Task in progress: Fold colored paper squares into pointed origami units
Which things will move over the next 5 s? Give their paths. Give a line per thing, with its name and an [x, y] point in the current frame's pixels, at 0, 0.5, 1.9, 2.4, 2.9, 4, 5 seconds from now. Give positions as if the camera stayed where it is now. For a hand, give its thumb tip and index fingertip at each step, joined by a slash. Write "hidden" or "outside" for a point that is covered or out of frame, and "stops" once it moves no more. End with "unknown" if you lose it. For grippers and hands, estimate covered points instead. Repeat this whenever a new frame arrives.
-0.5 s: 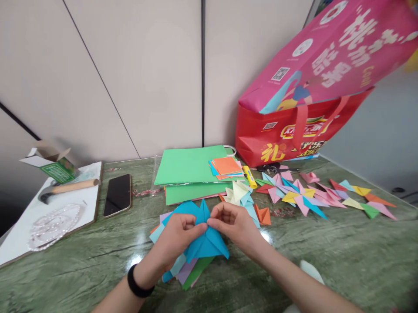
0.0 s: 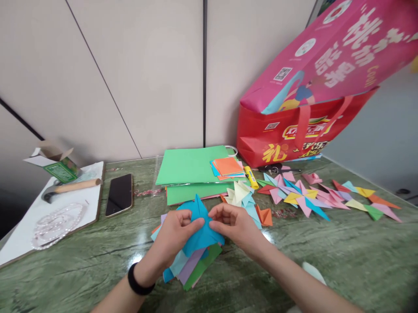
blue folded origami paper: [202, 229] [198, 225] [201, 224] [205, 220] [208, 207] stops
left hand: [209, 220]/[193, 229] [207, 216]/[202, 224] [208, 225]/[203, 229] [208, 226]/[210, 225] [210, 222]/[205, 209] [205, 222]/[208, 215] [206, 221]/[207, 204]
right hand: [208, 225]/[210, 219] [208, 226]/[208, 222] [210, 229]/[210, 226] [209, 226]/[218, 216] [217, 210]/[221, 206] [219, 216]/[220, 214] [216, 215]/[221, 210]

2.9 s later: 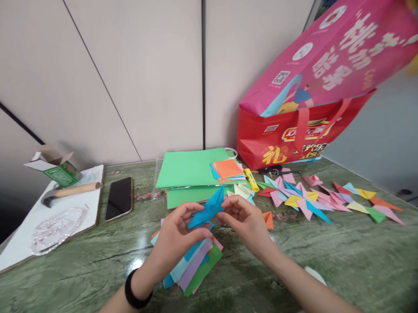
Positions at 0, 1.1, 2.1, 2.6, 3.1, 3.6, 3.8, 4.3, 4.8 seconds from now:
blue folded origami paper: [208, 211] [213, 211] [210, 213] [209, 215] [210, 220] [211, 222] [212, 223] [219, 230] [217, 232]
left hand: [211, 227]/[205, 213] [205, 226]/[209, 219] [206, 226]/[207, 208] [212, 226]/[210, 234] [218, 233]/[209, 248] [223, 238]/[222, 239] [225, 241]/[223, 243] [227, 253]/[228, 258] [230, 247]/[227, 254]
right hand: [217, 213]/[222, 210] [220, 220]/[221, 218] [217, 219]/[221, 214] [213, 221]/[217, 222] [210, 225]/[211, 228] [214, 217]/[217, 225] [215, 216]/[219, 224] [215, 215]/[221, 222] [211, 221]/[218, 228]

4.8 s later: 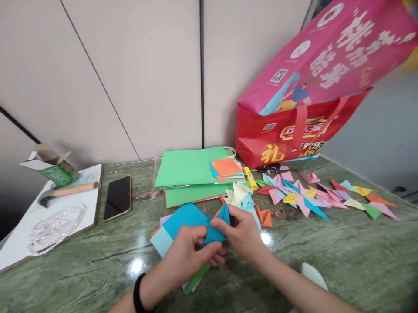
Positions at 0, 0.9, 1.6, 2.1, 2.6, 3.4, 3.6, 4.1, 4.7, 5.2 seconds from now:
blue folded origami paper: [216, 230] [221, 231] [221, 230] [219, 231] [218, 231] [220, 235] [221, 235] [212, 228] [206, 232] [201, 230]
left hand: [228, 244]/[226, 252] [233, 251]/[232, 256] [232, 251]/[221, 252] [233, 253]/[215, 255] [233, 249]/[228, 249] [235, 267]/[238, 245] [233, 293]/[238, 246] [224, 235]/[216, 239] [208, 216]/[205, 228] [197, 210]/[194, 220]
right hand: [210, 219]/[217, 226] [217, 212]/[224, 221] [215, 211]/[224, 220] [213, 214]/[223, 223] [209, 217]/[221, 227] [210, 211]/[223, 224] [211, 210]/[224, 223] [210, 216]/[217, 223] [207, 231]/[216, 220] [206, 231]/[209, 229]

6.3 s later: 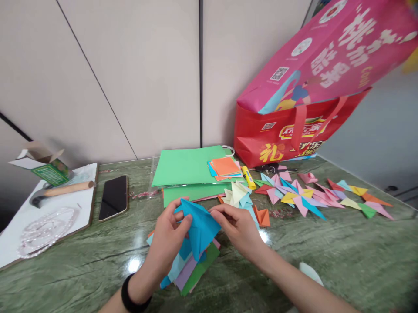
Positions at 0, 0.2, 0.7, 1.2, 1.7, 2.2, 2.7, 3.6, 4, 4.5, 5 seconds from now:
left hand: [196, 213]/[191, 200] [196, 215]/[187, 196] [198, 217]/[201, 203] [200, 220]/[202, 208] [204, 221]/[202, 209] [206, 222]/[204, 211] [209, 226]/[210, 221] [203, 215]/[199, 206] [203, 220]/[199, 209] [199, 223]/[201, 222] [207, 226]/[204, 225]
right hand: [212, 213]/[208, 216] [214, 211]/[213, 211] [212, 219]/[209, 221] [214, 211]/[207, 213] [210, 225]/[205, 211] [216, 223]/[208, 215] [214, 222]/[212, 206] [212, 208]/[208, 211] [209, 211]/[210, 229] [206, 221]/[206, 224] [208, 220]/[210, 225]

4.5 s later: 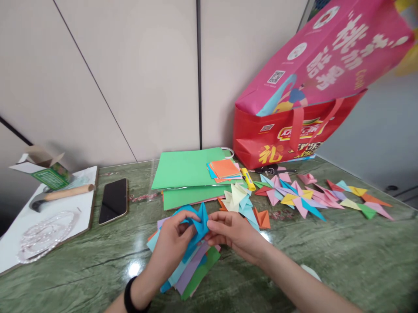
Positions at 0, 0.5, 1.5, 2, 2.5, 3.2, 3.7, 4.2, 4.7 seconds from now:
blue folded origami paper: [199, 226] [200, 231] [197, 223] [199, 216] [203, 218] [203, 220] [203, 226] stops
left hand: [199, 225]/[200, 224] [207, 228]/[204, 227] [204, 225]/[201, 227] [192, 214]/[180, 201] [200, 223]/[204, 220] [202, 225]/[203, 224] [202, 225]/[205, 230] [200, 229]/[210, 224] [202, 225]/[206, 220]
right hand: [206, 223]/[206, 226] [208, 222]/[210, 227] [206, 232]/[205, 215] [210, 223]/[211, 213] [210, 226]/[210, 218] [209, 227]/[206, 219] [208, 228]/[203, 224] [209, 224]/[208, 221] [210, 223]/[207, 219]

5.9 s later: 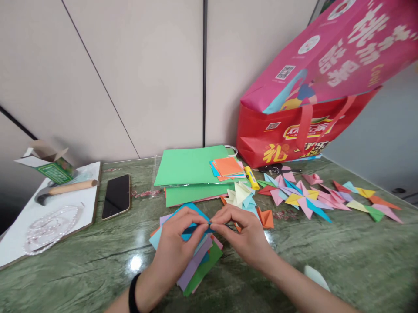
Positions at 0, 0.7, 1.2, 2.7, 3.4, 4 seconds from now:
blue folded origami paper: [204, 227] [203, 216] [202, 215] [209, 218] [208, 232] [207, 236]
left hand: [208, 224]/[211, 231] [196, 218]/[202, 218] [204, 221]/[189, 192] [209, 226]/[211, 229] [210, 226]/[204, 235] [211, 224]/[209, 226]
right hand: [212, 225]/[215, 229] [226, 199]/[225, 214] [216, 210]/[218, 215] [211, 226]/[210, 225] [207, 233]/[223, 235] [204, 239]/[216, 236]

